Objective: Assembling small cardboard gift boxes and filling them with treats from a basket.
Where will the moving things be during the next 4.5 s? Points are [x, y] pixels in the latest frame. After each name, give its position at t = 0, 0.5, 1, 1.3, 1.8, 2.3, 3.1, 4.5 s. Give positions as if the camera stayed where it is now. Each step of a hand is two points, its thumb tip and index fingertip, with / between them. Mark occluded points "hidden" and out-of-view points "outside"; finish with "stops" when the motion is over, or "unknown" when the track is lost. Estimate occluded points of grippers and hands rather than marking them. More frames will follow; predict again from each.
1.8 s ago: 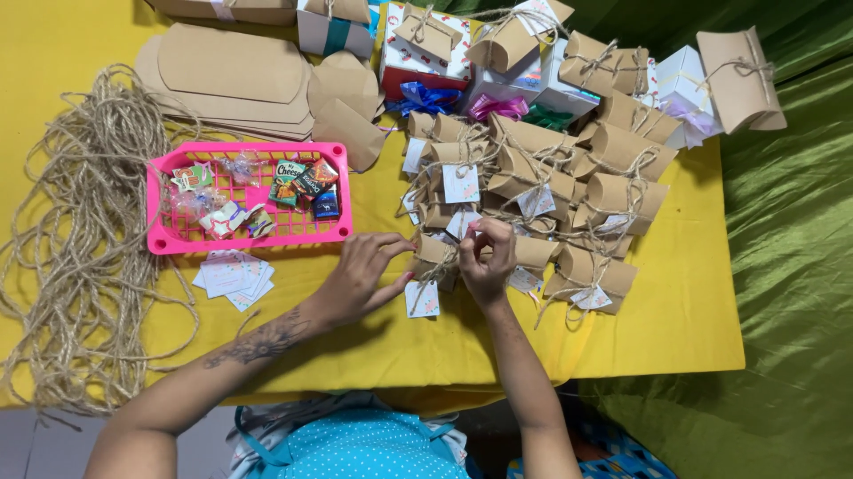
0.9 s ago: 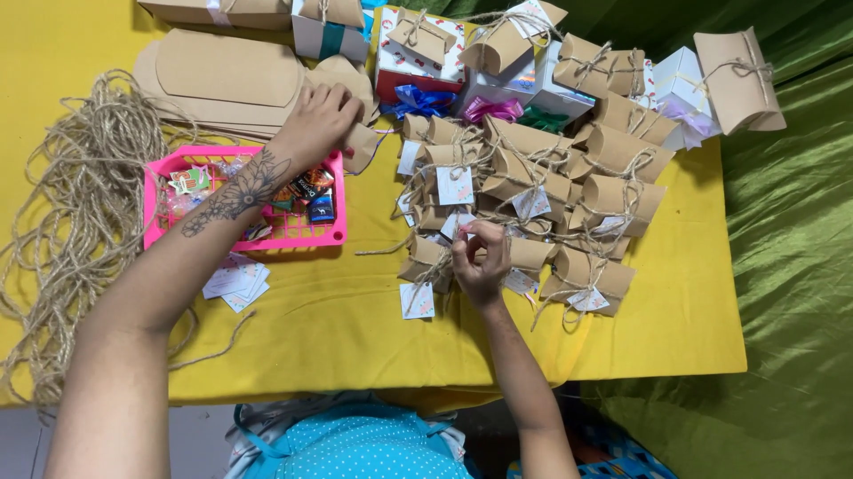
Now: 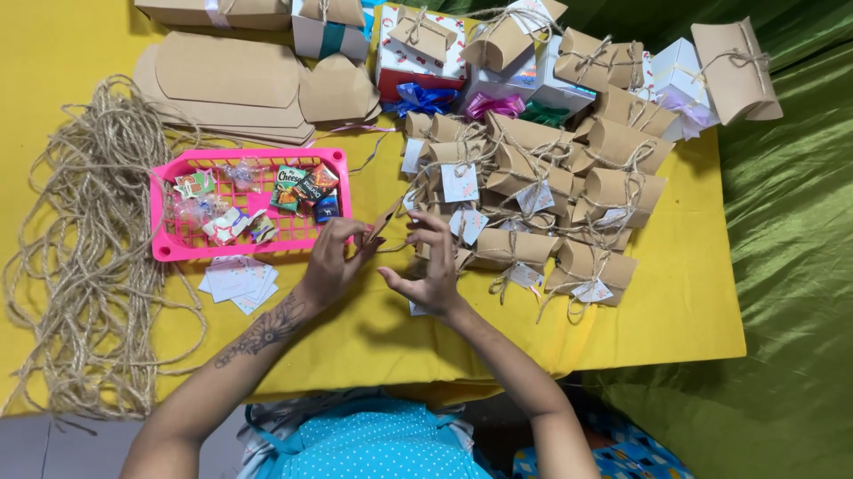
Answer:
small kraft pillow box: [380, 225] [406, 234] [410, 241] [408, 243] [401, 243] [384, 241] [383, 252] [402, 235]
left hand: [379, 239]/[369, 225] [387, 259]/[385, 227] [398, 271]/[397, 227] [397, 274]/[394, 224] [393, 279]/[396, 226] [371, 239]/[390, 211] [384, 260]/[383, 209] [383, 267]/[392, 215]
right hand: [377, 266]/[408, 239] [383, 254]/[417, 229] [393, 267]/[437, 244] [393, 264]/[435, 243] [390, 264]/[403, 231] [382, 268]/[395, 239] [372, 282]/[383, 246] [393, 254]/[422, 231]

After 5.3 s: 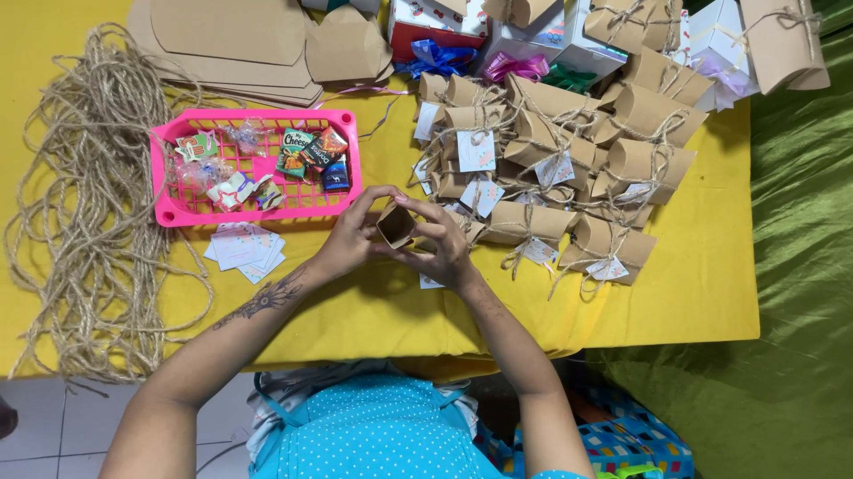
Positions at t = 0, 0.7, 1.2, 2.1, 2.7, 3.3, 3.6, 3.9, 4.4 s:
left hand: [403, 255]/[400, 195] [407, 260]/[407, 194] [395, 247]/[402, 195] [400, 243]/[408, 202] [411, 260]/[411, 192] [399, 275]/[421, 211] [406, 257]/[416, 202] [404, 249]/[407, 200] [409, 254]/[414, 204]
right hand: [383, 242]/[413, 232] [382, 245]/[417, 227] [383, 238]/[413, 225] [384, 235]/[416, 209] [399, 239]/[416, 216] [425, 227]/[408, 231] [406, 237]/[406, 212] [382, 249]/[412, 201] [387, 239]/[417, 201]

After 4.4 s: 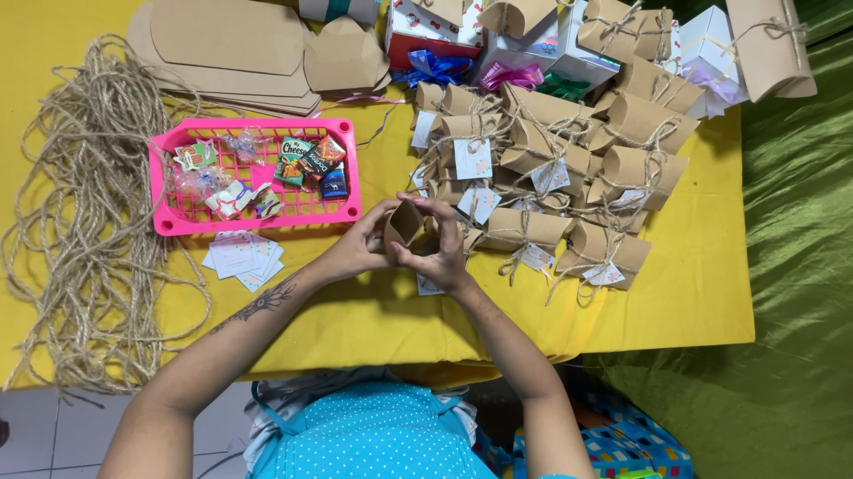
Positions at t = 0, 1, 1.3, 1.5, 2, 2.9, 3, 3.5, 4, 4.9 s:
candy in clear wrapper: [244, 145] [244, 145] [244, 145] [244, 145] [244, 145] [244, 145] [244, 145] [244, 145] [244, 145] [275, 233]
left hand: [407, 255]/[411, 206] [406, 253]/[407, 203] [393, 254]/[402, 209] [396, 258]/[403, 213] [406, 266]/[406, 226] [408, 249]/[410, 204] [400, 249]/[405, 207] [404, 230]/[407, 195] [414, 246]/[412, 190] [387, 245]/[396, 207]
right hand: [385, 239]/[414, 202] [371, 244]/[401, 217] [370, 246]/[397, 217] [372, 248]/[399, 220] [374, 252]/[409, 219] [385, 239]/[414, 201] [366, 245]/[382, 215] [303, 202]/[291, 166] [317, 200]/[291, 156] [296, 242]/[291, 214]

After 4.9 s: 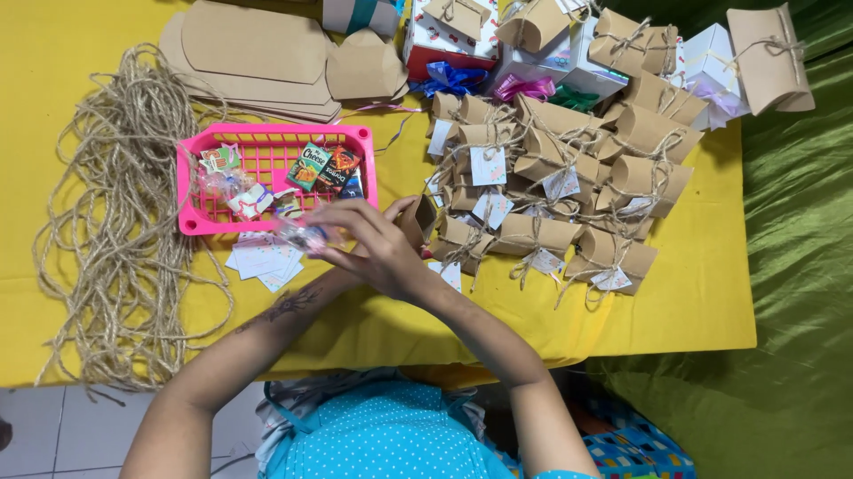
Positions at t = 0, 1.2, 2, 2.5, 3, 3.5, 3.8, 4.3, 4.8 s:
candy in clear wrapper: [301, 237] [438, 222] [431, 229] [432, 239] [433, 245] [417, 235] hidden hidden hidden
left hand: [401, 250]/[409, 213] [429, 260]/[422, 206] [429, 258]/[422, 205] [427, 258]/[423, 206] [426, 259]/[428, 209] [420, 256]/[421, 197] [422, 237]/[417, 191] [420, 237]/[426, 209] [416, 236]/[424, 216]
right hand: [320, 246]/[316, 218] [443, 230]/[448, 228] [430, 236]/[436, 229] [419, 252]/[424, 231] [417, 252]/[433, 237] [413, 249]/[432, 228] [442, 231]/[447, 210] [423, 238]/[442, 218] [421, 234]/[429, 221]

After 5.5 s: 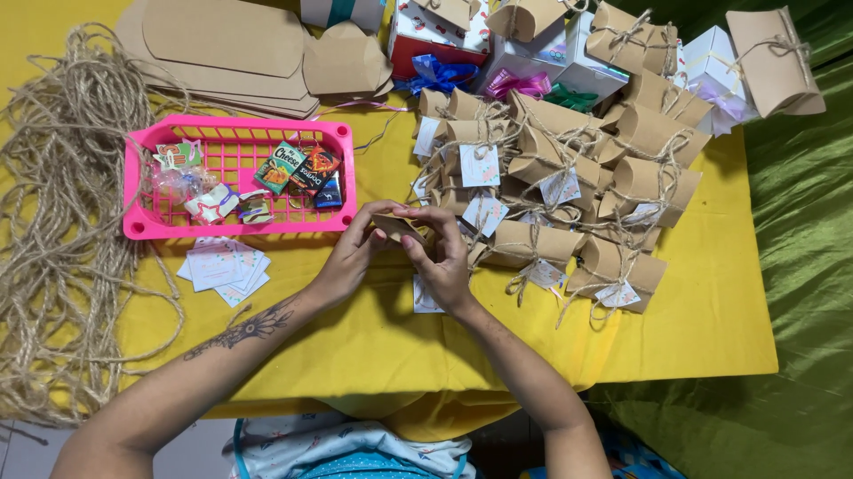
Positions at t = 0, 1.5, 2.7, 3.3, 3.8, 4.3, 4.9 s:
small kraft pillow box: [397, 229] [402, 220] [405, 222] [407, 236] [406, 251] [407, 253] [404, 244]
left hand: [383, 225]/[400, 204] [399, 250]/[383, 217] [411, 259]/[388, 209] [417, 286]/[394, 206] [414, 278]/[397, 198] [415, 290]/[396, 210] [408, 263]/[405, 214]
right hand: [400, 238]/[407, 215] [415, 226]/[413, 185] [420, 233]/[418, 186] [408, 257]/[415, 191] [422, 259]/[406, 203] [423, 260]/[408, 215] [428, 226]/[438, 199]

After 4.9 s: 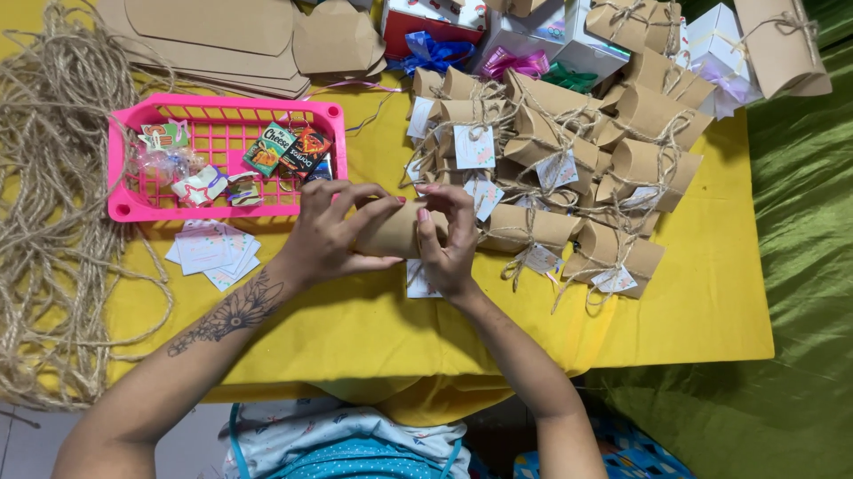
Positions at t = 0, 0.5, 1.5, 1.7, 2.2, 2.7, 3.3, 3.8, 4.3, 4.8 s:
small kraft pillow box: [396, 232] [378, 251] [374, 256] stops
length of jute twine: hidden hidden hidden hidden [136, 203] [425, 236] [364, 210] [363, 249] [379, 228] [370, 221]
left hand: [400, 251]/[397, 201] [390, 244]/[382, 203] [276, 170]/[260, 142] [128, 215]/[66, 164] [161, 137]/[146, 125] [498, 159]/[499, 142] [248, 213]/[262, 152] [208, 233]/[244, 172] [355, 265]/[366, 202] [349, 267]/[342, 225]
right hand: [420, 213]/[431, 185] [411, 217]/[411, 209] [409, 226]/[415, 212] [409, 235]/[416, 216] [403, 234]/[404, 215] [415, 236]/[421, 190] [507, 239]/[487, 242] [529, 272]/[519, 251] [416, 220]/[409, 217] [402, 251]/[396, 225]

